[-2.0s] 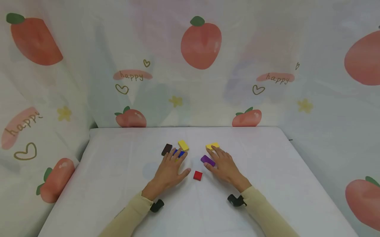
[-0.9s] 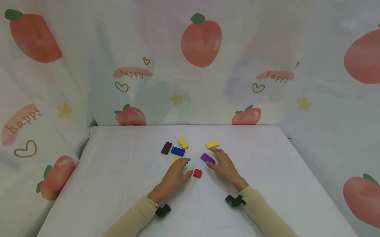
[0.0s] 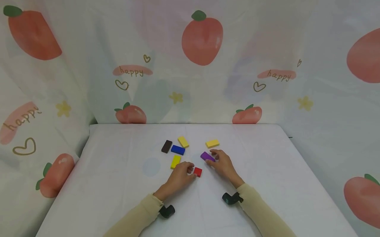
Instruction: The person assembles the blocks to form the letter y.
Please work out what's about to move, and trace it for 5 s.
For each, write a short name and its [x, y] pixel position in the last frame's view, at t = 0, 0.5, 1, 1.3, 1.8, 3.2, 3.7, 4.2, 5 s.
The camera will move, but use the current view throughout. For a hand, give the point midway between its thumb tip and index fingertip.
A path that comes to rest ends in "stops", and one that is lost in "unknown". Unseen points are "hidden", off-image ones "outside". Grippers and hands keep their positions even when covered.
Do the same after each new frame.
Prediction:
purple rectangular block: [208, 157] [208, 157] [208, 157] [207, 157] [209, 157] [208, 160] [208, 160] [207, 163] [206, 167]
right hand: [215, 155] [214, 156] [214, 157] [214, 157] [215, 157] [214, 159] [214, 161] [212, 163] [211, 167]

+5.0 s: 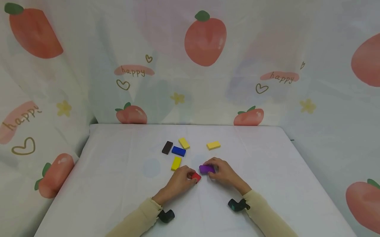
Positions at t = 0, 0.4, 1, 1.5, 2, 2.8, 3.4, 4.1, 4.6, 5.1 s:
right hand: [213, 169] [212, 170] [211, 171] [214, 167] [214, 168] [212, 166] [211, 165] [210, 165] [210, 164] [212, 161]

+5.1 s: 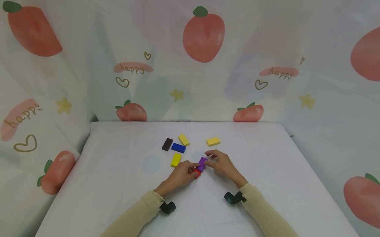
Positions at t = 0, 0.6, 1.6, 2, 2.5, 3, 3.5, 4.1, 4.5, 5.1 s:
right hand: [212, 157] [219, 143] [223, 138] [221, 138] [221, 139] [219, 141] [219, 142] stops

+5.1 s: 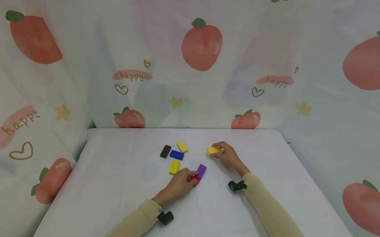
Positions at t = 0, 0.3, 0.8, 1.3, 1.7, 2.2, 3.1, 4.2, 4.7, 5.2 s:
pale yellow rectangular block: [214, 150] [214, 153] [212, 156] [210, 159] stops
right hand: [219, 150] [219, 154] [217, 157] [215, 160] [215, 160] [215, 160] [214, 159] [221, 156] [217, 157] [216, 157]

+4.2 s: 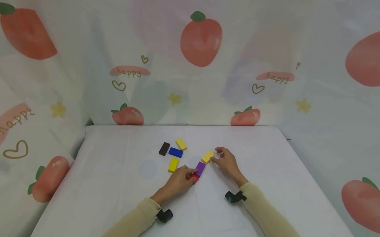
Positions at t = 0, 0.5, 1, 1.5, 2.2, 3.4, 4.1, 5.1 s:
right hand: [220, 153] [217, 155] [215, 155] [215, 155] [213, 155] [214, 155] [211, 166] [206, 171]

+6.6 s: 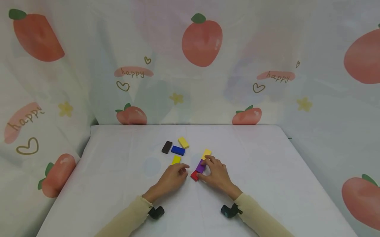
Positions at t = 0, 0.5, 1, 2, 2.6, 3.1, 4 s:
left hand: [195, 170] [182, 164] [180, 160] [185, 161] [185, 161] [186, 161] [190, 164]

